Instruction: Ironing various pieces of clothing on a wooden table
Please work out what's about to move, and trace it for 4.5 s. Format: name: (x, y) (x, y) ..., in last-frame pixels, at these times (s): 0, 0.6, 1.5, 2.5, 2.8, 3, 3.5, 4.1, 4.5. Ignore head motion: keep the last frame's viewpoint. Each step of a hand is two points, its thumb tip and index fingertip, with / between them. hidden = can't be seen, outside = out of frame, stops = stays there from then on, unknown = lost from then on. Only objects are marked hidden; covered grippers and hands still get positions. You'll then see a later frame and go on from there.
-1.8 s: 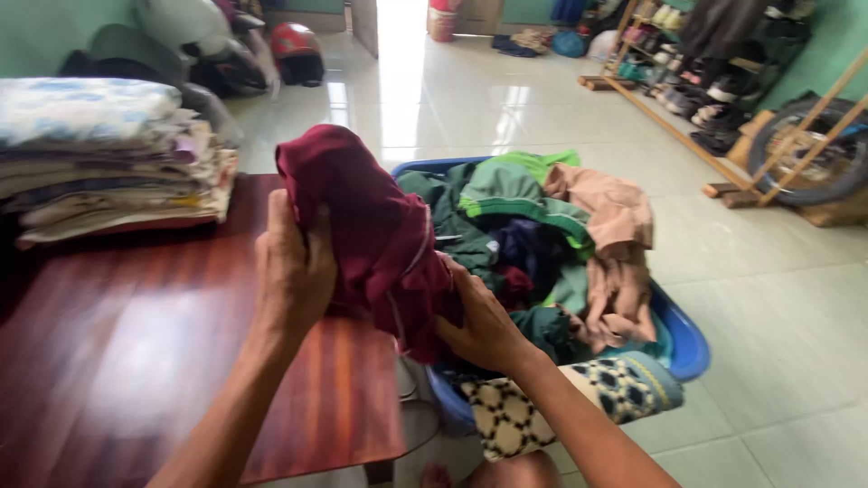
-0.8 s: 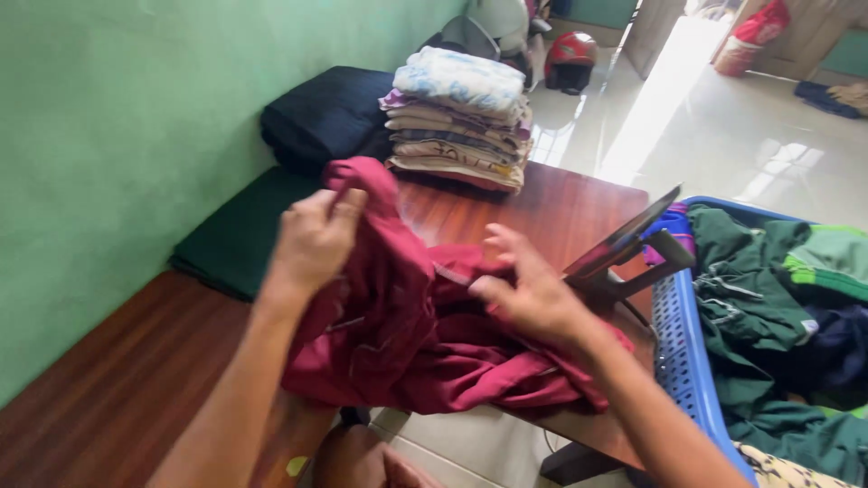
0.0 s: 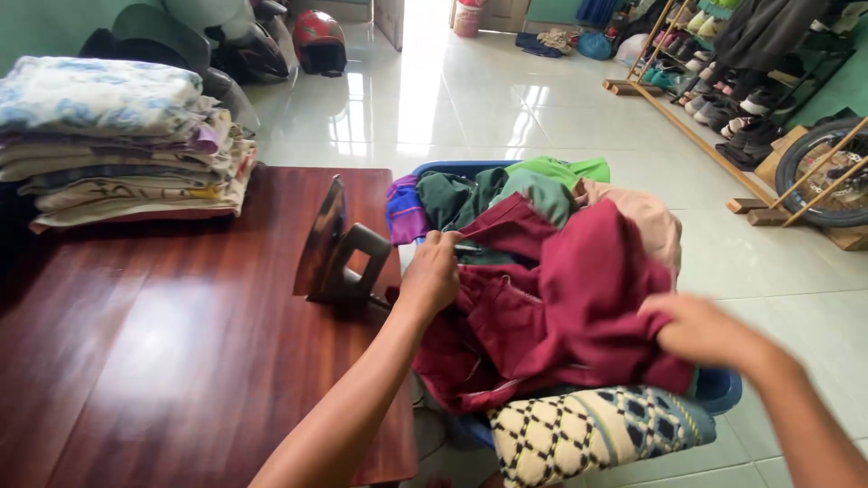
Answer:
maroon shirt: (556, 305) (532, 361) (606, 367) stops
dark green shirt with white seams: (458, 206) (460, 230) (351, 227) (174, 412) (238, 391) (259, 416) (171, 389) (168, 417) (193, 417)
black clothes iron: (339, 251) (339, 251) (339, 251) (339, 251) (339, 251) (339, 251) (339, 251) (355, 222) (356, 208)
left hand: (455, 261)/(458, 236) (469, 299)/(467, 283) (207, 68)/(232, 55) outside (102, 334)/(116, 321) (220, 355)/(202, 315) (83, 361)/(86, 348) outside outside
right hand: (668, 332)/(640, 317) (580, 340)/(560, 333) (477, 269)/(481, 205) (319, 235)/(377, 182) (369, 303)/(410, 244) (389, 332)/(409, 319) (380, 288)/(403, 253) (374, 220)/(380, 212) (373, 200)/(379, 192)

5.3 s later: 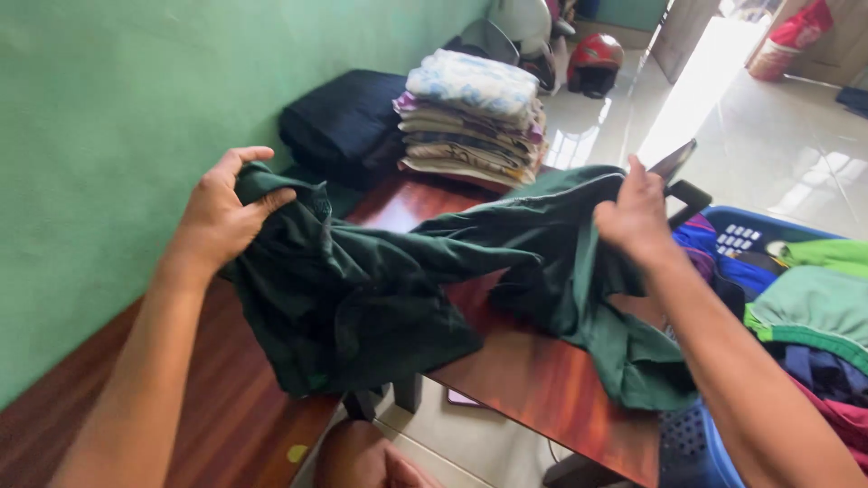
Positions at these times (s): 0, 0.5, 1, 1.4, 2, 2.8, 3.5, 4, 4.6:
maroon shirt: (830, 423) (830, 423) (830, 423) (830, 423) (830, 423) outside (484, 273) (467, 287) (461, 317)
dark green shirt with white seams: (434, 278) (440, 276) (475, 288) (572, 269) outside (819, 291) stops
left hand: (302, 204)/(280, 159) (355, 211)/(350, 202) (392, 228)/(383, 216) (539, 307)/(516, 229) outside outside (386, 79)/(375, 100) (213, 113)/(208, 135) (235, 154)/(233, 175)
right hand: (595, 208)/(606, 175) (478, 231)/(453, 215) (500, 288)/(506, 248) (676, 232)/(672, 213) outside outside (472, 303)/(462, 274) (593, 169)/(585, 177) (626, 294)/(614, 288)

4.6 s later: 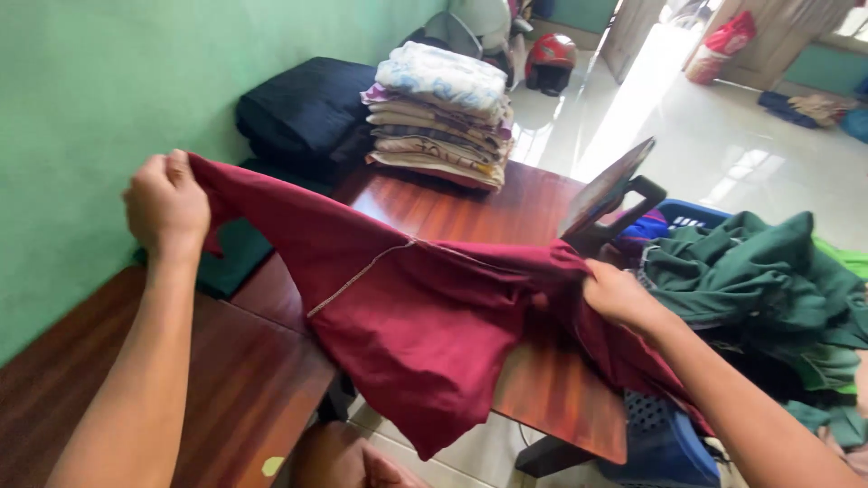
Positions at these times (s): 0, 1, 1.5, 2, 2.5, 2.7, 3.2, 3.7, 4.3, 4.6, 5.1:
maroon shirt: (434, 305) (463, 281) (456, 298) (459, 296) (440, 283) (451, 275) (452, 289) (439, 274) (422, 285) (447, 284) (449, 280)
left hand: (184, 149)/(182, 171) (316, 229)/(325, 199) (367, 206)/(363, 221) (353, 189)/(348, 187) (360, 284)/(312, 246) (332, 267)/(325, 261) (425, 291)/(408, 249) (536, 303)/(518, 283) (368, 217)/(370, 223) (405, 244)/(406, 240) (399, 212)/(402, 213)
right hand: (584, 274)/(573, 270) (571, 232)/(564, 212) (440, 286)/(453, 229) (475, 232)/(471, 244) (508, 343)/(498, 317) (619, 252)/(607, 246) (567, 292)/(563, 284) (560, 252)/(550, 257) (577, 258)/(574, 258) (624, 254)/(637, 243) (573, 311)/(566, 301)

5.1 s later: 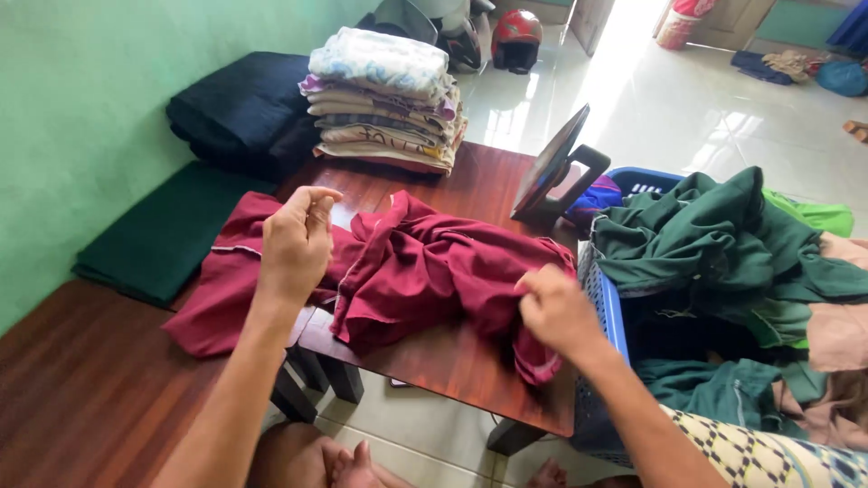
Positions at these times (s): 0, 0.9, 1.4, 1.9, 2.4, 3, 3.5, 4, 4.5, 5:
maroon shirt: (400, 271) (421, 298) (416, 298) (419, 265) (381, 277) (405, 275) (401, 275) (399, 270) (455, 264) (457, 259)
left hand: (337, 204)/(342, 206) (387, 210)/(381, 209) (380, 222)/(384, 203) (334, 251)/(337, 247) (410, 282)/(397, 242) (331, 231)/(325, 239) (340, 254)/(338, 251) (399, 297)/(393, 261) (321, 232)/(329, 223) (426, 249)/(424, 242)
right hand: (529, 294)/(522, 285) (523, 241)/(518, 259) (461, 251)/(450, 212) (569, 149)/(560, 142) (449, 281)/(466, 269) (560, 245)/(581, 227) (544, 245)/(537, 238) (479, 295)/(479, 282) (585, 183)/(578, 181) (558, 201)/(553, 198)

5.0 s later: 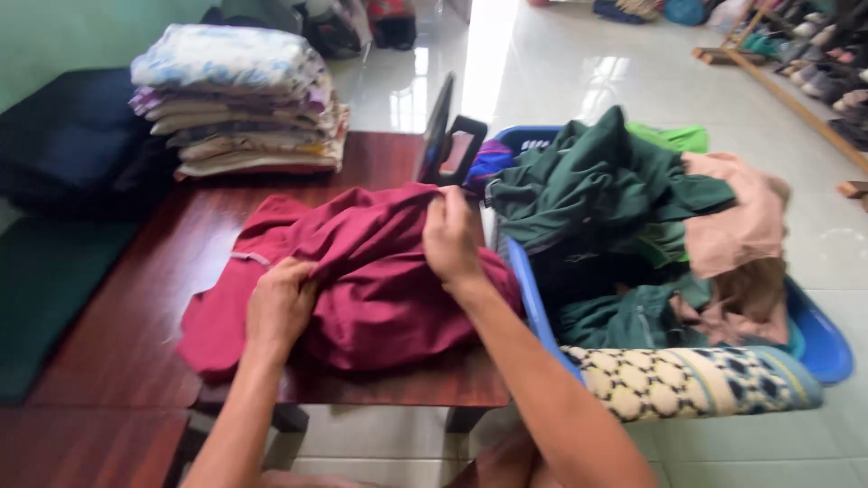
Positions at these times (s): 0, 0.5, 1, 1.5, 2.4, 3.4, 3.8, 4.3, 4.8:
maroon shirt: (353, 278) (334, 316) (340, 293) (322, 329) (277, 334) (298, 342) (314, 344) (308, 332) (290, 322)
left hand: (319, 275)/(317, 267) (113, 309)/(126, 328) (237, 203)/(248, 199) (196, 312)/(174, 278) (66, 224)/(64, 242) (293, 264)/(262, 229) (219, 209)/(219, 213) (298, 232)/(275, 215) (180, 152)/(197, 162)
right hand: (440, 196)/(435, 194) (461, 239)/(471, 253) (388, 201)/(357, 179) (452, 296)/(423, 253) (450, 214)/(428, 206) (339, 154)/(341, 158) (381, 270)/(384, 267) (325, 128)/(341, 118) (300, 232)/(306, 225)

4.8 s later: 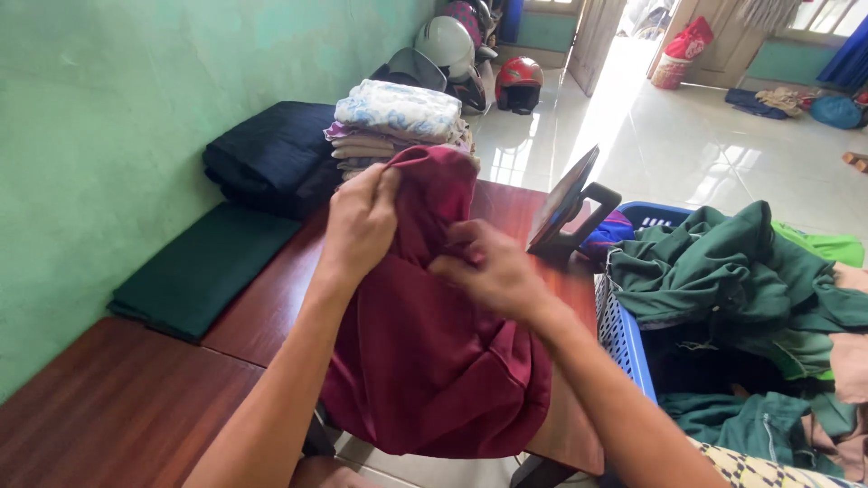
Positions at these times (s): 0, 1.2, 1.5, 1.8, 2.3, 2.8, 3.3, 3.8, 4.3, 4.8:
maroon shirt: (431, 319) (421, 341) (421, 347) (435, 352) (440, 353) (431, 355) (422, 343) (361, 264) (428, 258) (441, 275)
left hand: (394, 168)/(397, 177) (489, 300)/(454, 280) (440, 300)/(447, 293) (424, 277)/(426, 261) (448, 242)/(446, 255) (404, 238)/(406, 248) (440, 271)/(445, 257) (168, 148)/(191, 163) (426, 287)/(434, 293) (461, 329)/(464, 324)
right hand: (453, 246)/(454, 241) (492, 288)/(485, 295) (530, 280)/(514, 284) (536, 284)/(520, 287) (477, 303)/(479, 290) (461, 301)/(465, 298) (487, 198)/(488, 188) (478, 243)/(452, 220) (454, 281)/(441, 284) (514, 294)/(492, 298)

